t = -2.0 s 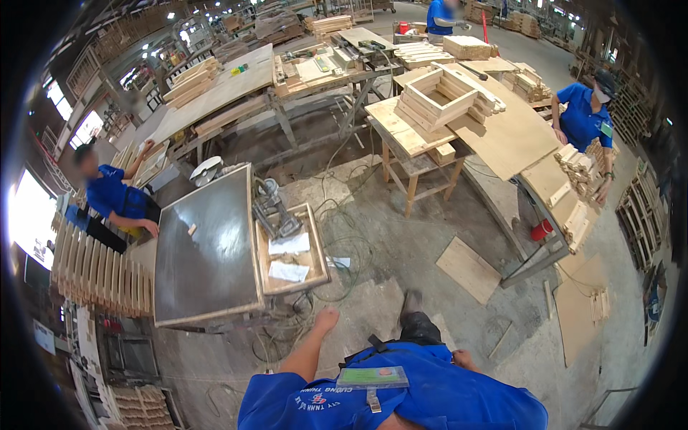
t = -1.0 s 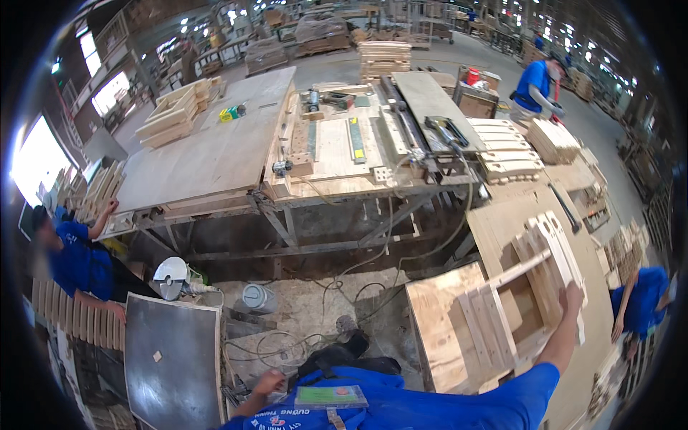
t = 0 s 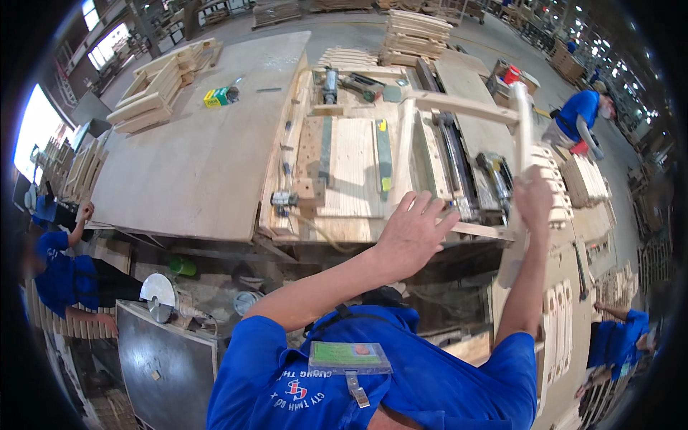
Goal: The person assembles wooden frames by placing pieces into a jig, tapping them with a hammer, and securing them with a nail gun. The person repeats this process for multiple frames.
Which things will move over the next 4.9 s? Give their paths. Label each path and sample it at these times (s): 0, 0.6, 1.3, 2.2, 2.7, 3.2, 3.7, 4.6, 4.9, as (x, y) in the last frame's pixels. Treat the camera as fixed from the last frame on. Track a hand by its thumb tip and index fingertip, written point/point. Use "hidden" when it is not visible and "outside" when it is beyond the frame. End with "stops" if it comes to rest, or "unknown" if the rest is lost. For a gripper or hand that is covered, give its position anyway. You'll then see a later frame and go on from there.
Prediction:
light wooden frame: (462, 167) (365, 137) (356, 132) (359, 134) (359, 143) (360, 145) (361, 149) (367, 152) (357, 153)
dark mallet hammer: (449, 145) (449, 145) (449, 145) (449, 145) (433, 142) (456, 99) (440, 167) (361, 126) (367, 109)
left hand: (440, 245)/(455, 215) (368, 189)/(363, 182) (363, 194)/(359, 189) (374, 172)/(373, 169) (366, 166)/(364, 169) (368, 168)/(365, 171) (369, 168)/(366, 173) (378, 175)/(373, 177) (371, 178)/(369, 179)
right hand: (517, 178)/(529, 174) (403, 151)/(413, 148) (373, 194)/(375, 185) (470, 208)/(485, 191) (432, 165)/(441, 159) (452, 127)/(449, 139) (433, 205)/(429, 216) (372, 132)/(379, 143) (378, 129)/(386, 139)

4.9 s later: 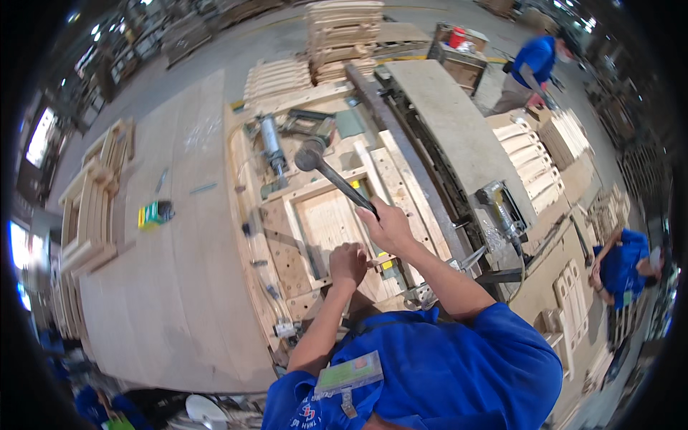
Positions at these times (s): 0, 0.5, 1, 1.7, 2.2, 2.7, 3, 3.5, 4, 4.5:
dark mallet hammer: (337, 181) (410, 178) stops
grey pneumatic nail gun with hose: (501, 210) (501, 210) (503, 205) (450, 252) (429, 260) (430, 244) (397, 183) (384, 168) (385, 166) (324, 180)
left hand: (365, 251)/(362, 250) (393, 255)/(394, 247) (368, 253)/(367, 247) (429, 281)/(431, 281) (427, 271)/(427, 276) (429, 259)/(428, 269) (403, 206)/(396, 206) (388, 192)/(386, 189) (394, 192)/(389, 192) (348, 191)/(347, 190)
right hand: (361, 209)/(373, 213) (421, 207)/(431, 203) (496, 213)/(504, 194) (449, 257)/(451, 247) (422, 263)/(427, 250) (424, 246)/(429, 235) (393, 186)/(399, 177) (379, 171)/(389, 162) (382, 171)/(390, 165) (328, 189)/(324, 172)

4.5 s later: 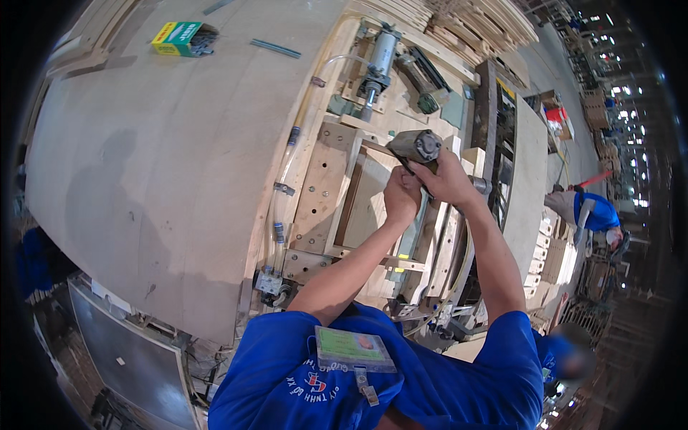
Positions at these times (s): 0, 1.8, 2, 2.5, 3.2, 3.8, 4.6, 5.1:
light wooden frame: (387, 206) (387, 206) (387, 206) (387, 206) (387, 202) (393, 201) (152, 209) (44, 174)
grey pneumatic nail gun with hose: (416, 153) (356, 233) (355, 232) (479, 272) (511, 274) stops
left hand: (416, 174)/(414, 171) (373, 245)/(382, 251) (373, 244)/(383, 253) (291, 277)/(291, 265) (373, 259)/(369, 245) (386, 257)/(386, 238) (194, 245)/(171, 230) (184, 152)/(175, 135)
right hand: (411, 164)/(418, 143) (359, 258)/(352, 231) (357, 259)/(349, 229) (471, 275)/(473, 262) (459, 298)/(462, 290) (454, 317)/(444, 312) (451, 302)/(447, 296) (420, 330)/(420, 322)

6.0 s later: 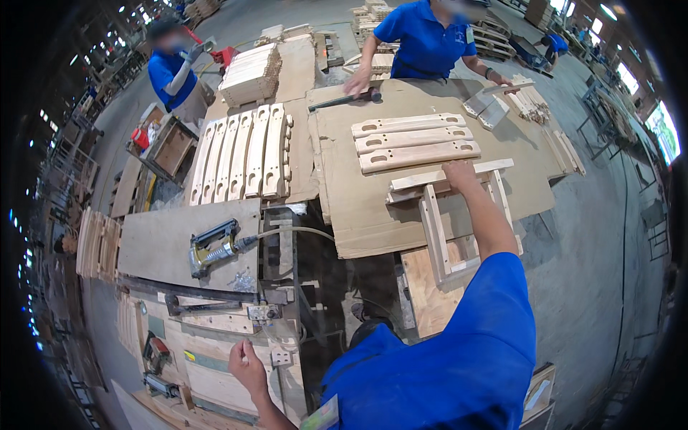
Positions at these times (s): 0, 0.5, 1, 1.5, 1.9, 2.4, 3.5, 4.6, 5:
light wooden frame: (466, 218) (412, 215) (204, 277) (180, 227) (177, 331) (206, 359) (217, 386) stops
dark mallet hammer: (197, 306) (197, 306) (197, 306) (197, 306) (197, 306) (197, 306) (197, 306) (196, 312) (190, 331)
left hand: (248, 344)/(249, 344) (264, 348)/(260, 347) (245, 404)/(223, 405) (292, 346)/(274, 334) (264, 410)/(233, 405) (248, 381)/(241, 380) (259, 403)/(249, 403) (230, 380)/(234, 381) (231, 380)/(237, 381)
right hand: (454, 180)/(447, 172) (427, 148)/(410, 128) (161, 224)/(124, 211) (119, 145)/(85, 120) (151, 218)/(131, 176) (189, 323)/(183, 307) (255, 384)/(248, 379) (218, 315)/(210, 303) (194, 343)/(204, 343)

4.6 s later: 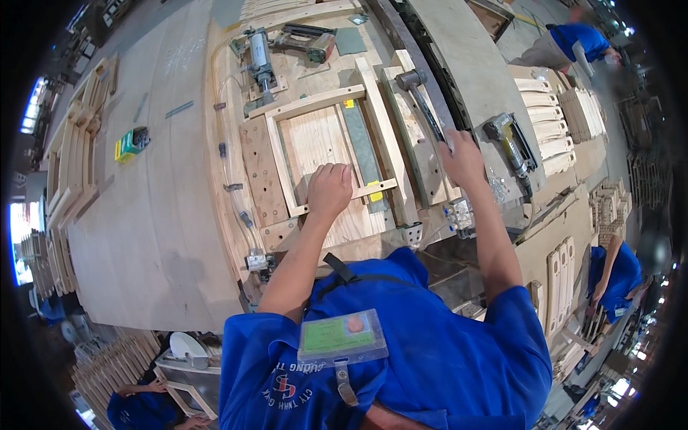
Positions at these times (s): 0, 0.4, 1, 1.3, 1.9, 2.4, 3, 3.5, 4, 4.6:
dark mallet hammer: (423, 107) (405, 122) (387, 216) (467, 285) (389, 48) (284, 76) (336, 74) (426, 93) (421, 86) (421, 86)
grey pneumatic nail gun with hose: (511, 144) (511, 144) (511, 144) (511, 144) (511, 144) (511, 144) (511, 144) (511, 144) (511, 141) (452, 198)
left hand: (350, 167)/(346, 169) (346, 166)/(342, 170) (350, 160)/(345, 167) (354, 167)/(349, 175) (377, 172)/(369, 181) (370, 180)/(362, 189) (365, 175)/(356, 184) (362, 174)/(353, 182) (364, 174)/(355, 181) (431, 224)/(423, 234)
right hand: (443, 147)/(450, 134) (421, 127)/(417, 138) (423, 221)/(420, 232) (466, 238)/(451, 232) (447, 75)/(422, 107) (315, 90)/(329, 112) (356, 101)/(366, 110) (429, 120)/(438, 111) (501, 154)/(515, 128) (442, 200)/(444, 193)

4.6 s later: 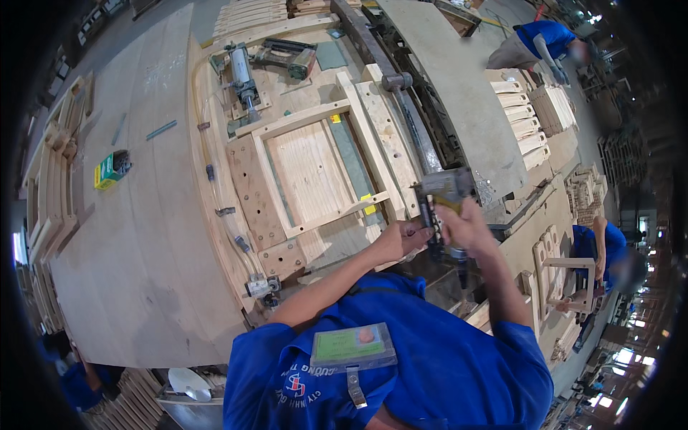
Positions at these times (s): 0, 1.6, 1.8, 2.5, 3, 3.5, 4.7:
grey pneumatic nail gun with hose: (444, 204) (379, 104) (376, 101) (277, 119) (286, 122) (319, 208) (354, 197)
left hand: (426, 231)/(418, 242) (376, 132)/(377, 142) (377, 128)/(378, 137) (306, 130)/(312, 132) (313, 135)/(321, 136) (348, 207)/(359, 204) (291, 252)/(286, 245)
right hand: (437, 207)/(437, 201) (365, 109)/(372, 101) (364, 107)/(370, 97) (282, 129)/(276, 116) (288, 136)/(278, 119) (326, 222)/(312, 211) (363, 217)/(352, 190)

